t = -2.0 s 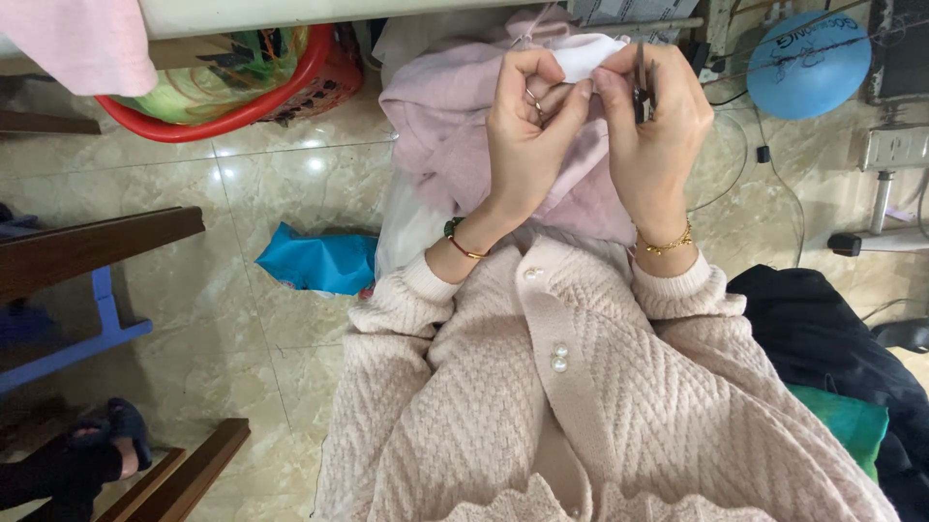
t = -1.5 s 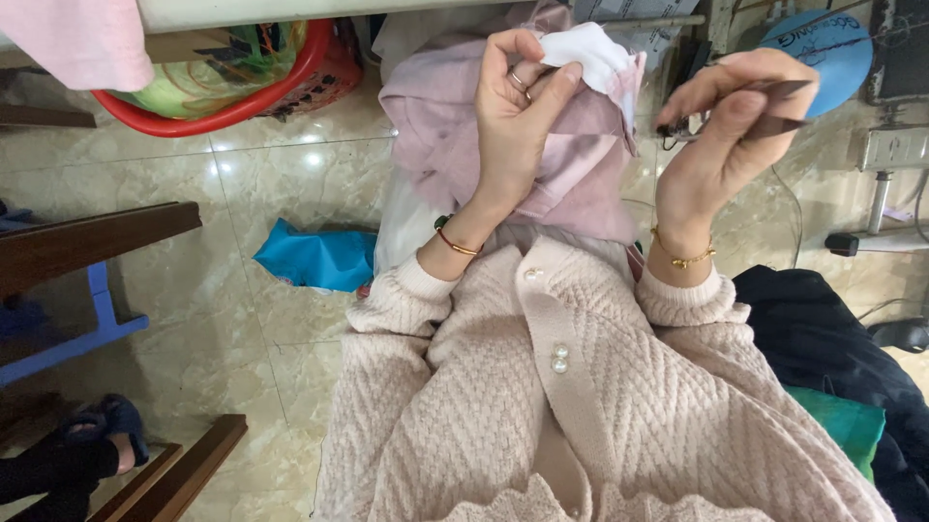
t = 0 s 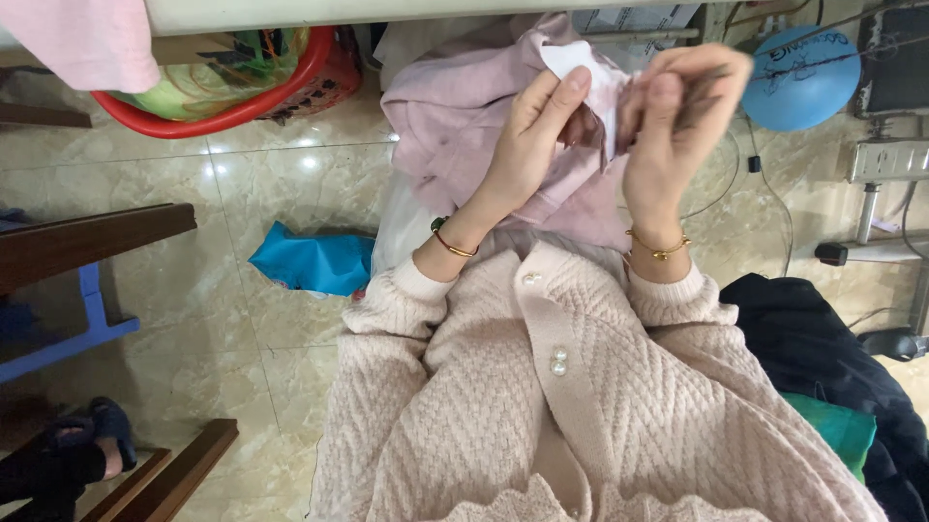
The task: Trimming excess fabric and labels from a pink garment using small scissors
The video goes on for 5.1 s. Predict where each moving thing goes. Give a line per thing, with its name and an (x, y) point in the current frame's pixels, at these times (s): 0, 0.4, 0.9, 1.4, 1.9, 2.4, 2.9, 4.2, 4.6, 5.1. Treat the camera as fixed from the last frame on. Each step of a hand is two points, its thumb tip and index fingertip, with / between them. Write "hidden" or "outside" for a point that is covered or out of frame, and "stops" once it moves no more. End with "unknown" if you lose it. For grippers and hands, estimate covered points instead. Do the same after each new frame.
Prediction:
small metal scissors: (694, 101) (631, 119) (659, 107) (670, 102) (660, 95) (673, 88) (636, 119) (619, 118) (663, 130) (693, 102)
left hand: (582, 80)/(579, 115) (579, 82)/(574, 123) (574, 80)/(592, 97) (583, 86)/(589, 103) (568, 88)/(582, 98) (597, 106)/(591, 114) (575, 88)/(586, 99) (562, 76)/(567, 71) (577, 92)/(595, 78) (584, 95)/(592, 93)
right hand: (669, 68)/(671, 74) (589, 92)/(609, 54) (615, 73)/(624, 82) (646, 66)/(644, 80) (623, 69)/(628, 75) (645, 63)/(644, 73) (603, 117)/(625, 118) (603, 77)/(609, 74) (670, 92)/(649, 93) (659, 63)/(671, 57)

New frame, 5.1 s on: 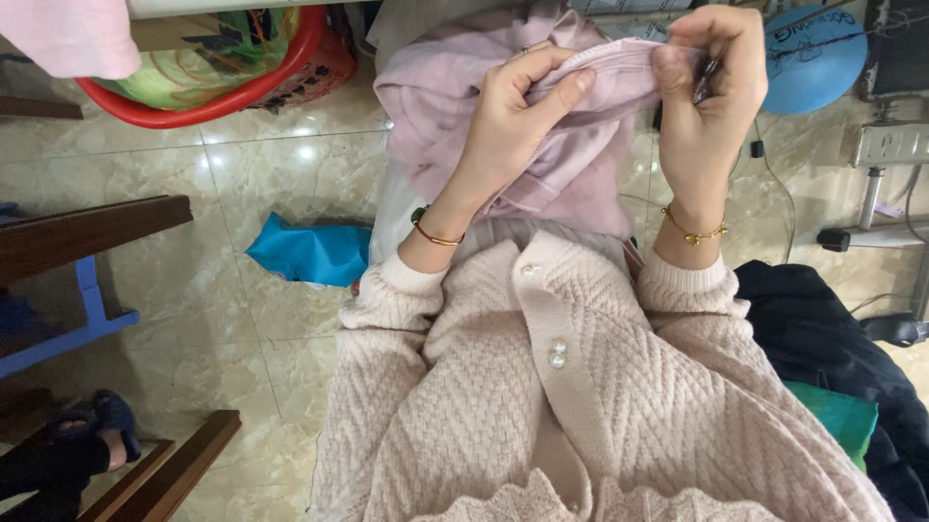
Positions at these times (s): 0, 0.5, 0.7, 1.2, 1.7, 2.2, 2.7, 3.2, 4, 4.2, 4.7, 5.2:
pink garment with white label: (569, 139) (570, 145) (583, 152) (579, 152) (573, 152) (574, 153) (575, 149) (583, 153) (587, 156) (588, 158) (572, 191) (564, 155)
small metal scissors: (704, 81) (642, 119) (656, 117) (656, 124) (616, 112) (609, 112) (645, 100) (680, 109) (692, 105) (694, 87) (682, 90) (712, 79)
left hand: (589, 75)/(597, 73) (593, 78)/(596, 78) (601, 85)/(601, 31) (573, 74)/(590, 83) (569, 69)/(578, 87) (563, 71)/(579, 86) (585, 88)/(584, 88) (586, 90)/(598, 96) (607, 90)/(607, 84) (612, 109)/(612, 96) (609, 163)/(609, 162) (578, 121)/(570, 95)
right hand: (668, 40)/(682, 34) (617, 71)/(619, 52) (630, 58)/(646, 74) (613, 74)/(623, 86) (617, 111)/(605, 75) (611, 110)/(605, 76) (650, 93)/(632, 67) (615, 85)/(626, 42) (648, 73)/(656, 85) (658, 59)/(665, 70) (635, 102)/(640, 114) (705, 65)/(667, 68)

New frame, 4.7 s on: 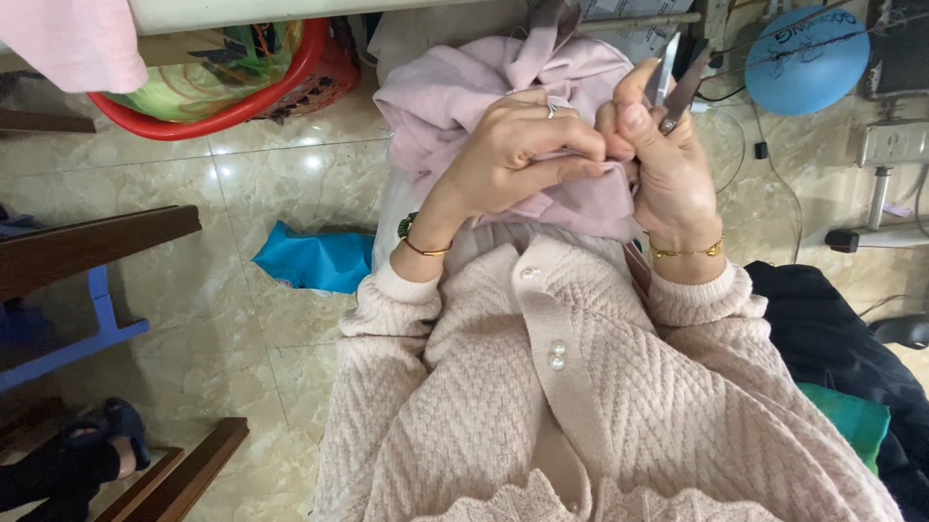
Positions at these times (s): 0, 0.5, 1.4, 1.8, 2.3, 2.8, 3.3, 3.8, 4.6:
pink garment with white label: (566, 194) (557, 159) (576, 153) (547, 167) (557, 147) (557, 147) (561, 151) (568, 157) (567, 156)
small metal scissors: (671, 93) (700, 82) (669, 89) (599, 164) (641, 121) (654, 90) (603, 88) (607, 87) (619, 88)
left hand: (600, 165)/(601, 165) (570, 125)/(561, 101) (588, 94)/(579, 78) (582, 87)/(550, 123) (553, 73)/(529, 43) (567, 72)/(538, 48) (567, 77)/(528, 56) (575, 82)/(540, 71) (574, 80)/(539, 98)
right hand: (625, 106)/(631, 117) (691, 69)/(656, 72) (620, 82)/(635, 94) (617, 96)/(585, 119) (617, 80)/(604, 98) (644, 93)/(645, 40) (605, 98)/(597, 54) (612, 97)/(607, 59) (613, 86)/(624, 116)

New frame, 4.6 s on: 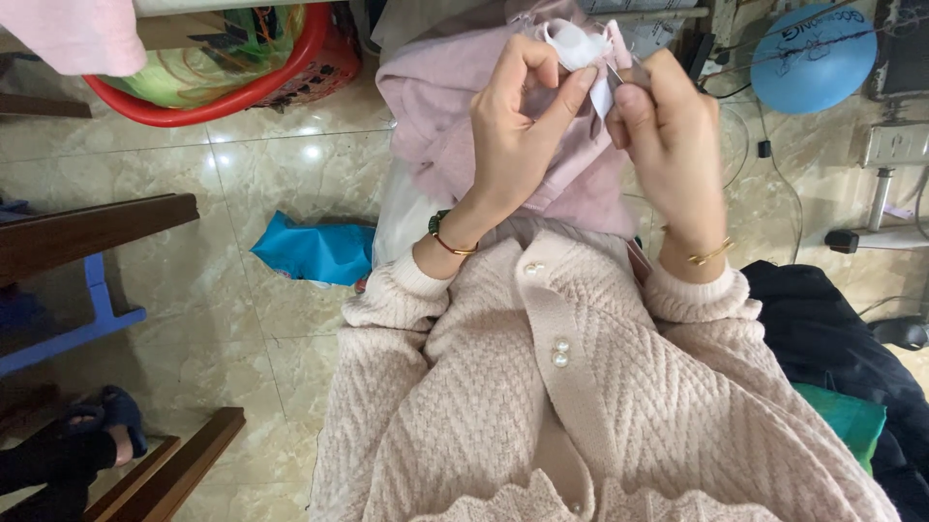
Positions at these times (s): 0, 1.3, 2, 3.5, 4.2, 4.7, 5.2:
small metal scissors: (630, 81) (619, 89) hidden (712, 80) (659, 138) (663, 98) (615, 116)
left hand: (586, 72)/(549, 90) (583, 71)/(547, 105) (592, 80)/(550, 106) (593, 85)/(608, 59) (591, 76)/(599, 43) (586, 73)/(603, 57) (575, 66)/(583, 28)
right hand: (624, 80)/(635, 111) (644, 79)/(630, 107) (622, 76)/(637, 97) (656, 40)/(656, 42) (611, 135)/(612, 152) (593, 57)/(615, 39) (602, 124)/(595, 77)

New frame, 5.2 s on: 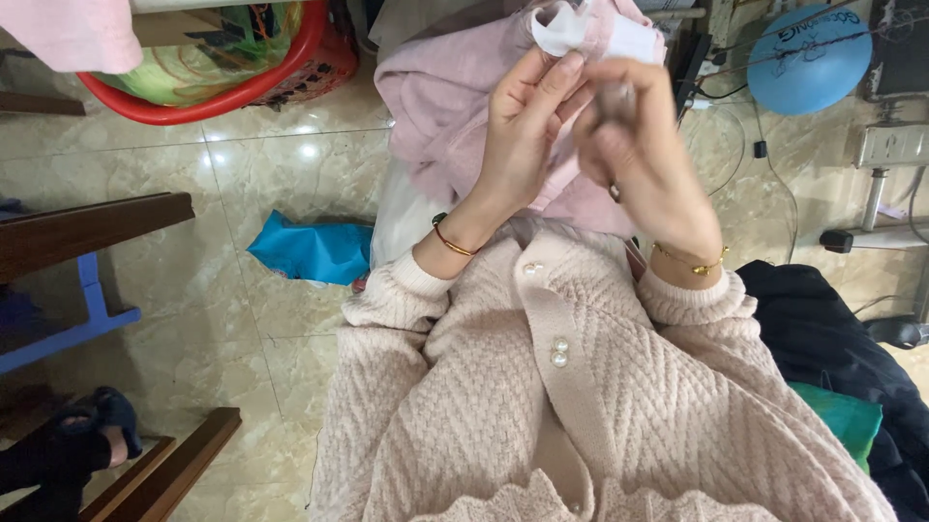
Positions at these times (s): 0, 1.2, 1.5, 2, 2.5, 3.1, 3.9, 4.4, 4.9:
pink garment with white label: (563, 157) (565, 156) (565, 157) (569, 158) (566, 157) (581, 147) (577, 149) (571, 145) (535, 134)
small metal scissors: (615, 116) (614, 116) (615, 108) (618, 88) (614, 90) (667, 84) (648, 103) (671, 65) (631, 135)
left hand: (575, 66)/(584, 28) (574, 63)/(587, 36) (577, 65)/(588, 28) (582, 66)/(599, 55) (578, 65)/(593, 42) (588, 75)/(602, 46) (569, 54)/(586, 50) (568, 54)/(581, 30) (490, 29)/(506, 3)
right hand: (603, 124)/(595, 76) (600, 88)/(608, 32) (606, 79)/(607, 34) (613, 80)/(610, 21) (607, 83)/(606, 31) (615, 48)/(621, 46) (627, 71)/(627, 76) (638, 36)/(634, 48) (594, 120)/(602, 133)

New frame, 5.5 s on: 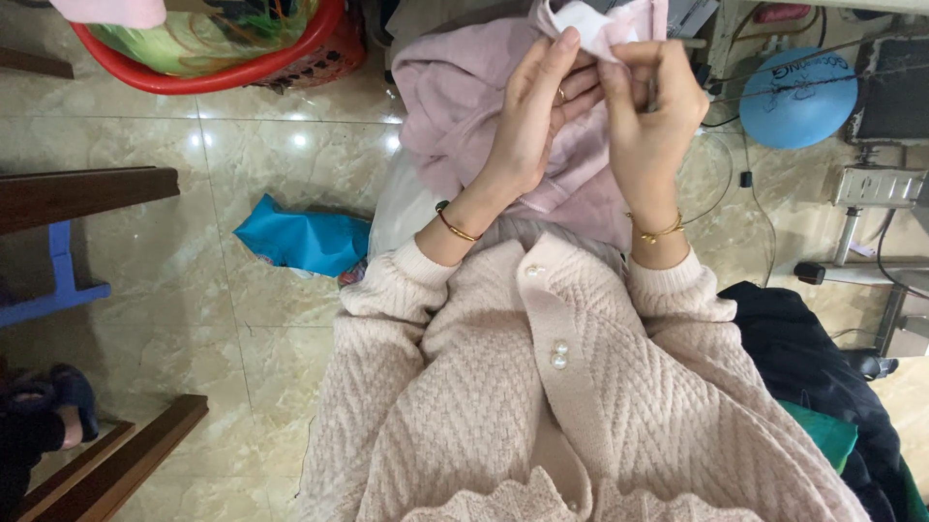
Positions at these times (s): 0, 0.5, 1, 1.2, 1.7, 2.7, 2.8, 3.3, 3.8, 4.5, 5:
pink garment with white label: (575, 145) (581, 146) (578, 145) (595, 147) (600, 157) (595, 156) (587, 165) (584, 167) (586, 164) (592, 162) (602, 165)
small metal scissors: (652, 90) (690, 61) (689, 91) (706, 95) (718, 90) (671, 137) (646, 133) (638, 134) (642, 133) (687, 117) (723, 131)
left hand: (570, 40)/(589, 41) (596, 66)/(604, 66) (591, 55)/(603, 42) (606, 76)/(573, 71) (637, 80)/(638, 74) (611, 60)/(604, 75) (616, 65)/(604, 73) (608, 66)/(597, 80) (610, 67)/(597, 85) (611, 71)/(598, 87) (615, 99)/(626, 58)
right hand: (611, 57)/(618, 63) (654, 40)/(645, 56) (631, 62)/(644, 57) (656, 69)/(657, 66) (679, 74)/(667, 79) (671, 126)/(699, 98) (649, 116)/(652, 90) (635, 111)/(644, 82) (636, 114)/(647, 86) (598, 115)/(651, 77) (702, 90)/(696, 97)

